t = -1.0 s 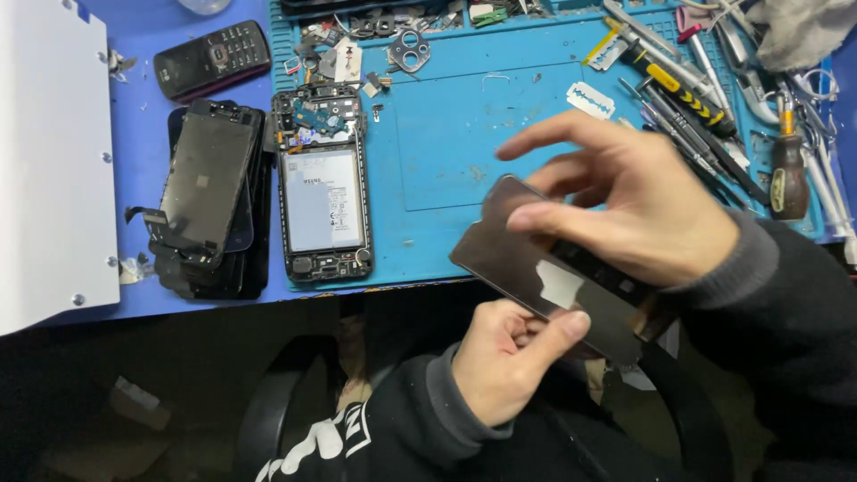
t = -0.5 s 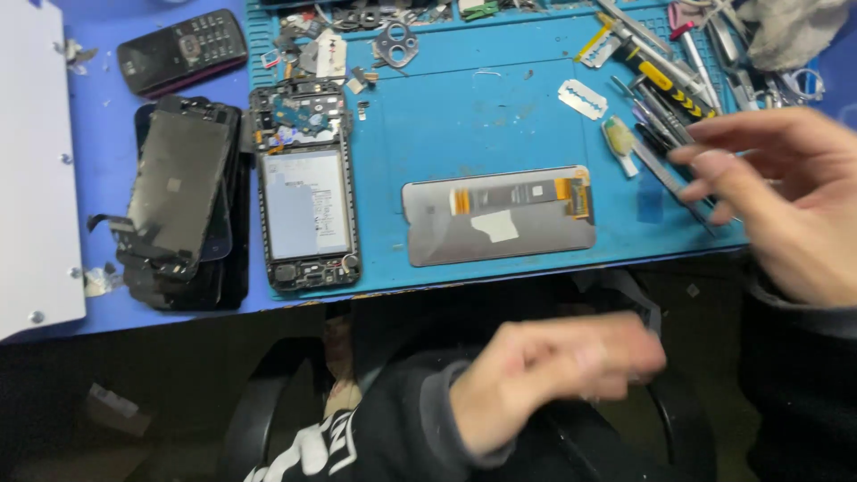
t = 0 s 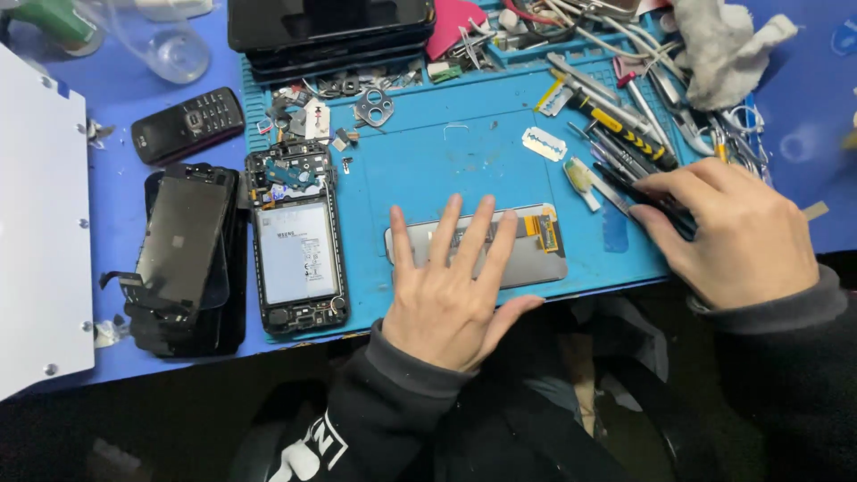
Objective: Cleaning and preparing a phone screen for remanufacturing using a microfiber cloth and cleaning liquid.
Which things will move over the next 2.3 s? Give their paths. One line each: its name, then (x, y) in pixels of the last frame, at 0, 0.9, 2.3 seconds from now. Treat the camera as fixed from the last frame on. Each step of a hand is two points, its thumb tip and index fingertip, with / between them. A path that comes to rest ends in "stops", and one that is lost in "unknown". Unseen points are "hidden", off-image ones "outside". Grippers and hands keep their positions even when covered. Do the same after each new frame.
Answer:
slim metal hand tool: hidden (702, 138) (724, 183)
left hand: (530, 297)/(501, 214) (520, 291)/(501, 227) (524, 308)/(485, 231)
right hand: (640, 212)/(645, 186) (714, 164)/(717, 143) (681, 172)/(676, 155)

